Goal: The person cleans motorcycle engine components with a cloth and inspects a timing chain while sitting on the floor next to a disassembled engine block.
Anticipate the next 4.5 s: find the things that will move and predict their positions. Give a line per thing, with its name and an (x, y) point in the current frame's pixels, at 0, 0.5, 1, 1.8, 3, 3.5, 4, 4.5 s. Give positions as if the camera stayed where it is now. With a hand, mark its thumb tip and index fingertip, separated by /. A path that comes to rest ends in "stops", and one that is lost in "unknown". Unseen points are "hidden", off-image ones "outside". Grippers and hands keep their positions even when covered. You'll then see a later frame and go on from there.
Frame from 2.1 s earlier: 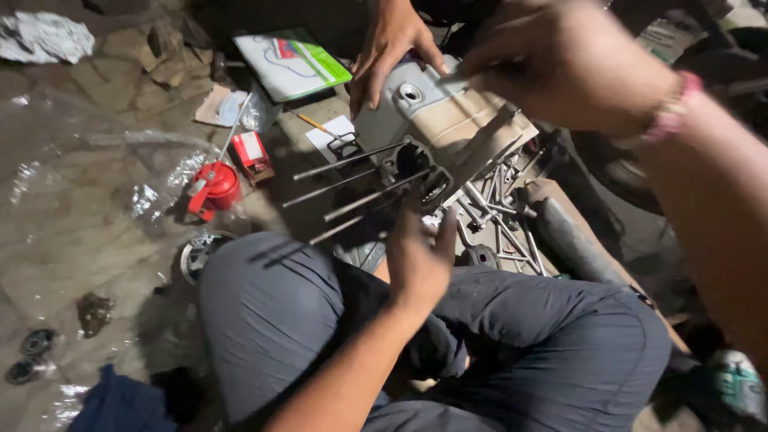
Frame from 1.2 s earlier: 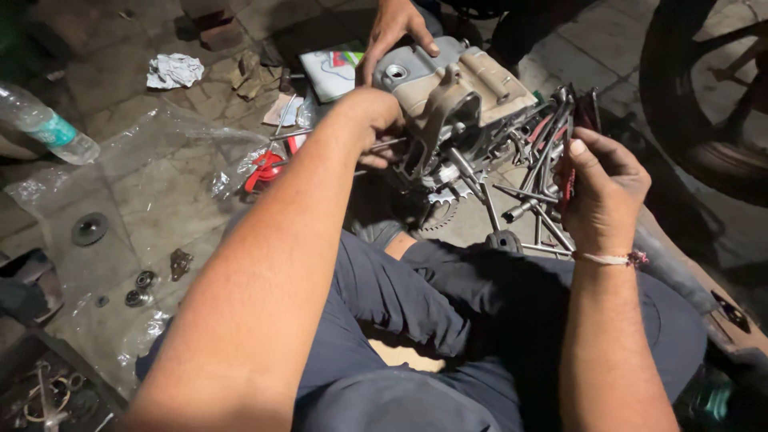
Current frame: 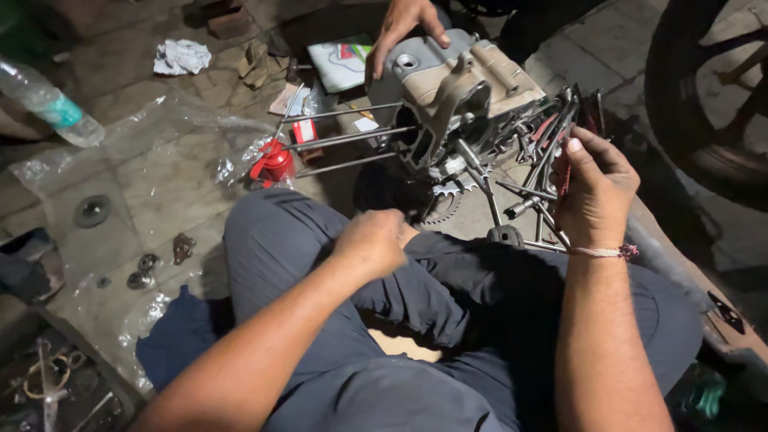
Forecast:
red-handled knife: (563, 175) (501, 263) (392, 193) (399, 165) (403, 159) stops
left hand: (413, 244)/(399, 235) (392, 165)/(388, 141) (390, 147)/(388, 130) (392, 144)/(391, 133) (393, 145)/(392, 142) (377, 135)/(385, 131) (379, 135)/(387, 130) (384, 136)/(392, 135)
right hand: (572, 145)/(574, 134) (511, 199)/(504, 203) (386, 201)/(387, 191) (395, 174)/(389, 179) (398, 160)/(390, 177) (401, 161)/(392, 170) stops

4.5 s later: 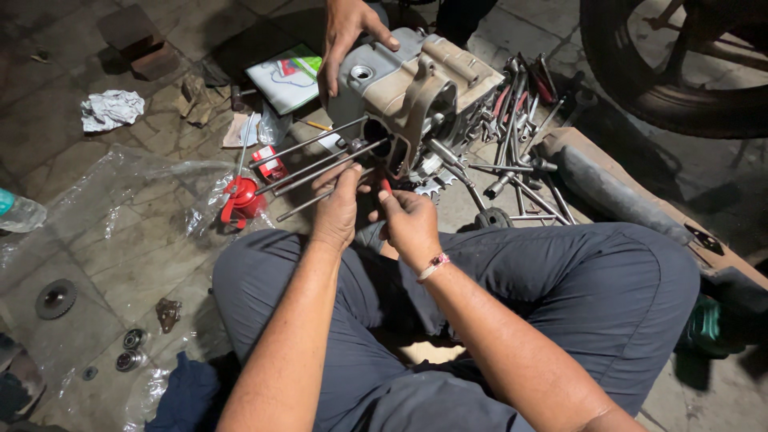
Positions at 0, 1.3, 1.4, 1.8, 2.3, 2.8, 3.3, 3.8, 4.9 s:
red-handled knife: (386, 187) (428, 225) (433, 219) (394, 152) (409, 157) (397, 191) (390, 194) (392, 188) (393, 174)
left hand: (357, 167)/(364, 163) (361, 186)/(353, 175) (363, 202)/(353, 189) (371, 182)/(356, 159) (368, 170)/(349, 145) (391, 190)/(400, 194) (389, 192)/(401, 192) (376, 164)/(369, 147) (373, 145)/(371, 130)
right hand: (382, 192)/(374, 198) (430, 241)/(424, 240) (440, 244)/(428, 235) (405, 173)/(405, 175) (431, 176)/(429, 171) (403, 229)/(400, 204) (398, 221)/(403, 207) (385, 196)/(387, 186) (385, 187)/(381, 178)

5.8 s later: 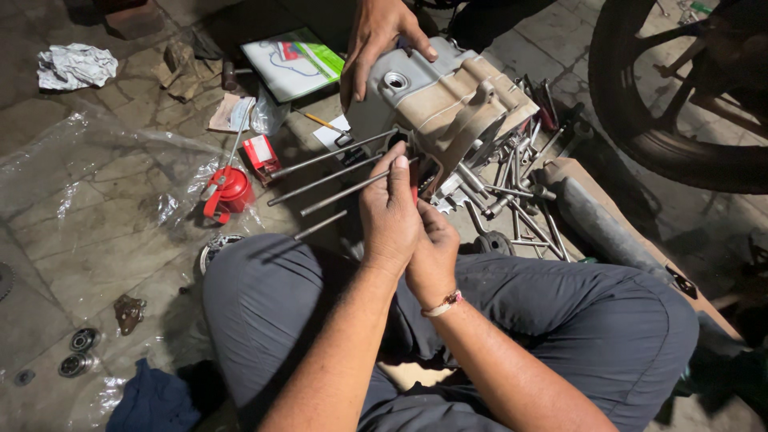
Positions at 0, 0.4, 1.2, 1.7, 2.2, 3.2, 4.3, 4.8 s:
red-handled knife: (415, 194) (412, 197) (477, 260) (568, 188) (532, 150) hidden hidden hidden
left hand: (399, 159)/(405, 146) (396, 162)/(399, 149) (402, 208)/(391, 186) (435, 214)/(406, 180) (439, 234)/(432, 216) (432, 289)/(417, 268) outside outside
right hand: (405, 212)/(402, 198) (406, 216)/(406, 198) (483, 282)/(480, 269) (577, 213)/(578, 205) (536, 158)/(542, 167) (482, 169)/(480, 172) (446, 247)/(452, 245) unknown

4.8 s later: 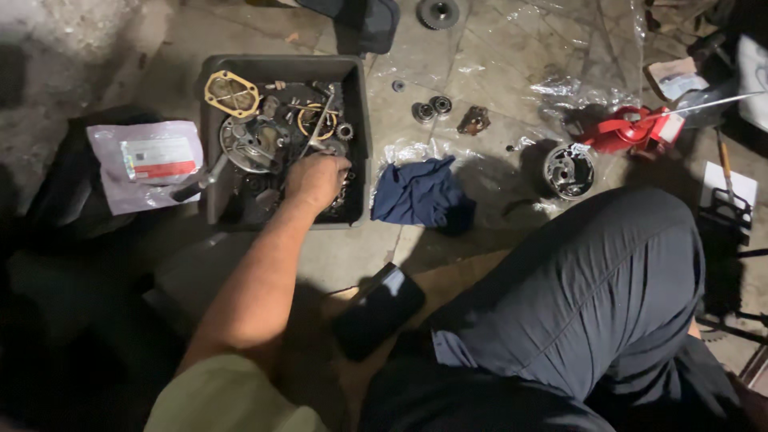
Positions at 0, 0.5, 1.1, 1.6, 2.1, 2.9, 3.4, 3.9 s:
dark blue cloth: (420, 193) (420, 193) (466, 185) outside outside outside outside outside
small metal dowel pin: hidden (343, 162) (540, 240) outside outside outside outside outside
left hand: (344, 173)/(347, 165) (353, 165)/(349, 154) (471, 168)/(463, 149) outside outside outside outside outside

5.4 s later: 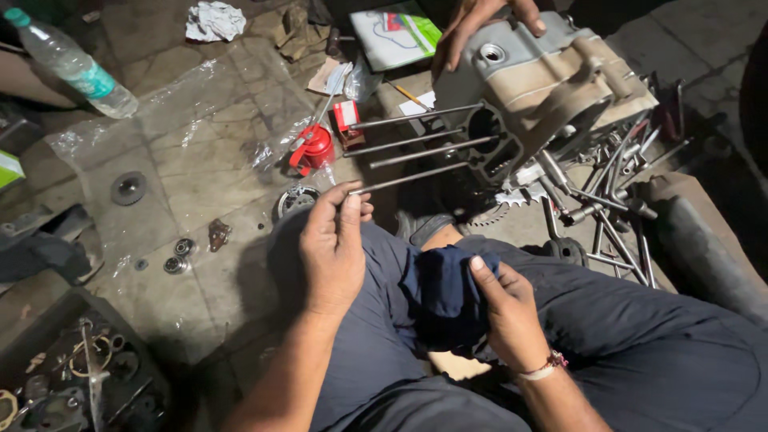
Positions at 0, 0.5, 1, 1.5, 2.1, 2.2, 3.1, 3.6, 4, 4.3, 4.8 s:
dark blue cloth: (446, 294) (444, 295) (453, 294) (453, 295) (459, 295) (460, 297) (468, 296) (470, 256) (454, 246) (459, 256) (476, 246)
small metal dowel pin: (354, 193) (363, 187) (422, 173) (467, 160) (464, 159) (464, 159) (468, 166) hidden hidden hidden hidden
left hand: (354, 200)/(359, 186) (362, 192)/(365, 184) (418, 177)/(421, 173) (469, 169)/(462, 161) (469, 161)/(465, 165) (470, 162)/(467, 165) (471, 169)/(468, 161) (497, 291)/(505, 277) (481, 306)/(464, 266) (480, 324)/(479, 307) (280, 356)/(277, 348)
right hand: (479, 263)/(460, 269) (473, 264)/(456, 271) (475, 262)/(457, 267) (472, 260)/(457, 270) (471, 263)/(456, 271) (471, 261)/(455, 270) (500, 248)/(491, 266) (509, 254)/(496, 240) (448, 283)/(446, 265) (476, 265)/(476, 264) (478, 265)/(493, 246)

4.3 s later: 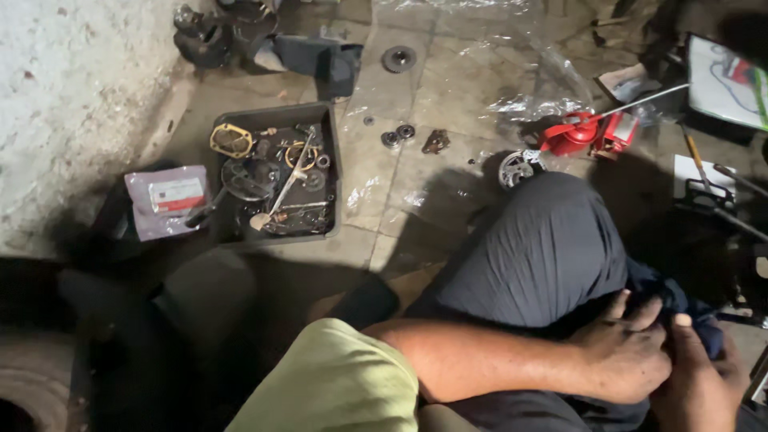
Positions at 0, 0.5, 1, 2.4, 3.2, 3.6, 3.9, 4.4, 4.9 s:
dark blue cloth: (672, 310) (654, 318) (662, 329) (690, 342) (640, 304) (614, 297) (616, 300) (623, 302) (623, 301)
small metal dowel pin: hidden hidden hidden (559, 114) (568, 58) (593, 53) (600, 56) (597, 67) (633, 67)
left hand: (646, 380)/(649, 366) (481, 253)/(482, 245) (283, 212)/(284, 217) (570, 127)/(554, 126) (590, 35)/(583, 38) (612, 29)/(607, 32) (619, 29)/(616, 39) (615, 43)/(610, 50) (653, 50)/(649, 55)
right hand: (684, 330)/(680, 330) (643, 334)/(671, 331) (645, 338)/(677, 334) (716, 375)/(728, 351) (656, 361)/(668, 345) (625, 356)/(639, 341) stops

